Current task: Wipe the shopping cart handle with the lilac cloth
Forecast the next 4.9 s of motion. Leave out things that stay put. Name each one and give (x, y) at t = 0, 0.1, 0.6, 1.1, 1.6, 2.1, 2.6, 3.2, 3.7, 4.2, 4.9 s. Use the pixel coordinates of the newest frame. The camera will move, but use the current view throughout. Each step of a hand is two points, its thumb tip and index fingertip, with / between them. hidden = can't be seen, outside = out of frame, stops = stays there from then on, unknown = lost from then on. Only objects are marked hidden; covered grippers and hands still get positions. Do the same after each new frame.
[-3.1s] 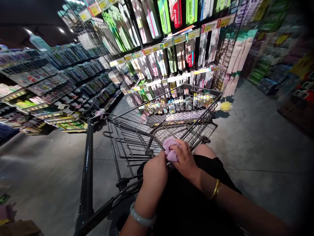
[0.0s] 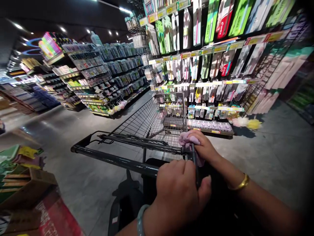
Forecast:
lilac cloth: (189, 141) (192, 139) (201, 131) (184, 132) (180, 136) (172, 137) (196, 125) (206, 149) (230, 149) (260, 137) (249, 133)
black wire shopping cart: (150, 131) (149, 132) (152, 129) (151, 127) (153, 125) (160, 125) (168, 123) (185, 119) (183, 121) (181, 123) (177, 126)
left hand: (204, 176)/(194, 178) (214, 176)/(201, 175) (150, 163)/(143, 145) (161, 154)/(148, 154) (174, 154)/(172, 137) (129, 155)/(128, 162) (150, 155)/(149, 154) (186, 161)/(195, 154) (183, 138)/(175, 139) (202, 142)/(191, 142) (197, 141)/(184, 141)
right hand: (189, 142)/(187, 140) (194, 137)/(192, 137) (202, 129)/(195, 133) (184, 130)/(187, 133) (186, 131)/(178, 134) (180, 145)/(171, 144) (204, 132)/(196, 127) (215, 153)/(203, 147) (234, 157)/(223, 151) (271, 145)/(253, 135) (223, 140)/(220, 142)

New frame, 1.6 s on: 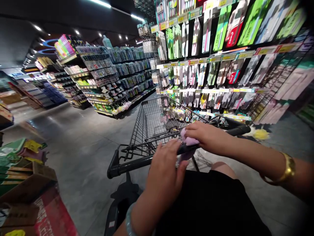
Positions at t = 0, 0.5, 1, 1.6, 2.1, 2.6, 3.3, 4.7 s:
lilac cloth: (188, 142) (181, 143) (204, 132) (216, 158) (243, 160) (274, 150) (261, 145) (222, 151)
black wire shopping cart: (163, 129) (168, 129) (177, 128) (198, 126) (191, 127) (188, 129) (183, 131) (180, 131)
left hand: (183, 161)/(181, 143) (136, 157)/(134, 165) (158, 160)/(156, 158) (198, 170)/(208, 163) (189, 144)/(180, 144) (210, 150)/(198, 148) (204, 148)/(190, 147) (214, 146)/(193, 148)
right hand: (195, 137)/(186, 140) (188, 152)/(179, 150) (213, 139)/(205, 134) (226, 163)/(213, 156) (248, 169)/(235, 162) (287, 160)/(267, 147) (233, 149)/(229, 151) (223, 150)/(220, 149)

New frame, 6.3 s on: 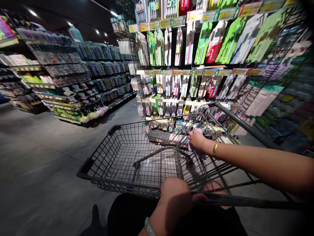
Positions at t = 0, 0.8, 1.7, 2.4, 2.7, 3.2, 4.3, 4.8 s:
lilac cloth: (196, 140) hidden (184, 174) (196, 128) (203, 152) (218, 153) (195, 123) (167, 133)
black wire shopping cart: (161, 160) (159, 159) (160, 158) (166, 161) (168, 162) (170, 165) (172, 162) (169, 158)
left hand: (206, 197)/(184, 197) (208, 199)/(186, 196) (208, 198)/(187, 193) (209, 195)/(183, 192) (210, 194)/(183, 192) (209, 192)/(183, 189) (194, 130)/(179, 120) (166, 135)/(160, 127)

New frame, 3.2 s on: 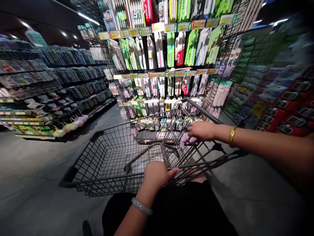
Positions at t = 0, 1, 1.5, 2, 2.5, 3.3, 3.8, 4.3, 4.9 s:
lilac cloth: (188, 139) (166, 118) (148, 130) (148, 141) (149, 152) (135, 165) (126, 135) (134, 130) (143, 144)
black wire shopping cart: (150, 156) (150, 152) (150, 152) (147, 153) (147, 152) (147, 152) (148, 151) (144, 150) (142, 149)
left hand: (180, 168)/(163, 174) (164, 123)/(155, 118) (146, 132)/(140, 126) (133, 145)/(126, 140) (130, 146)/(123, 144) (128, 145)/(124, 143) (128, 147)/(125, 143) (129, 148)/(123, 145) (131, 148)/(124, 144)
right hand: (196, 141)/(192, 141) (165, 119)/(162, 114) (142, 130)/(142, 126) unknown

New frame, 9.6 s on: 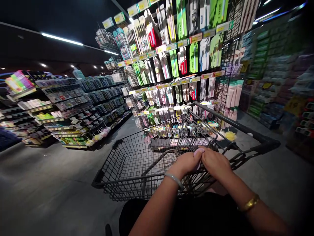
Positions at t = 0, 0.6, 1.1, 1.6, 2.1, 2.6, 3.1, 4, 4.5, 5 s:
lilac cloth: (199, 155) (168, 164) (193, 153) (171, 155) (184, 151) (164, 157) (171, 159) (155, 166) (188, 168) hidden
black wire shopping cart: (162, 161) (167, 162) (168, 160) (170, 155) (170, 153) (170, 152) (170, 153) (172, 154) (172, 155) (175, 155)
left hand: (202, 150)/(198, 162) (174, 167)/(167, 166) (198, 155)/(190, 157) (176, 156)/(171, 161) (187, 153)/(181, 155) (169, 159)/(164, 163) (175, 161)/(170, 165) (160, 161)/(156, 167) (195, 162)/(193, 166) unknown
right hand: (203, 153)/(200, 151) (197, 148)/(204, 154) (197, 144)/(205, 149) (196, 142)/(203, 147) (190, 142)/(197, 145) (189, 144)/(197, 148) (193, 145)/(202, 149) (195, 147)/(204, 149) stops

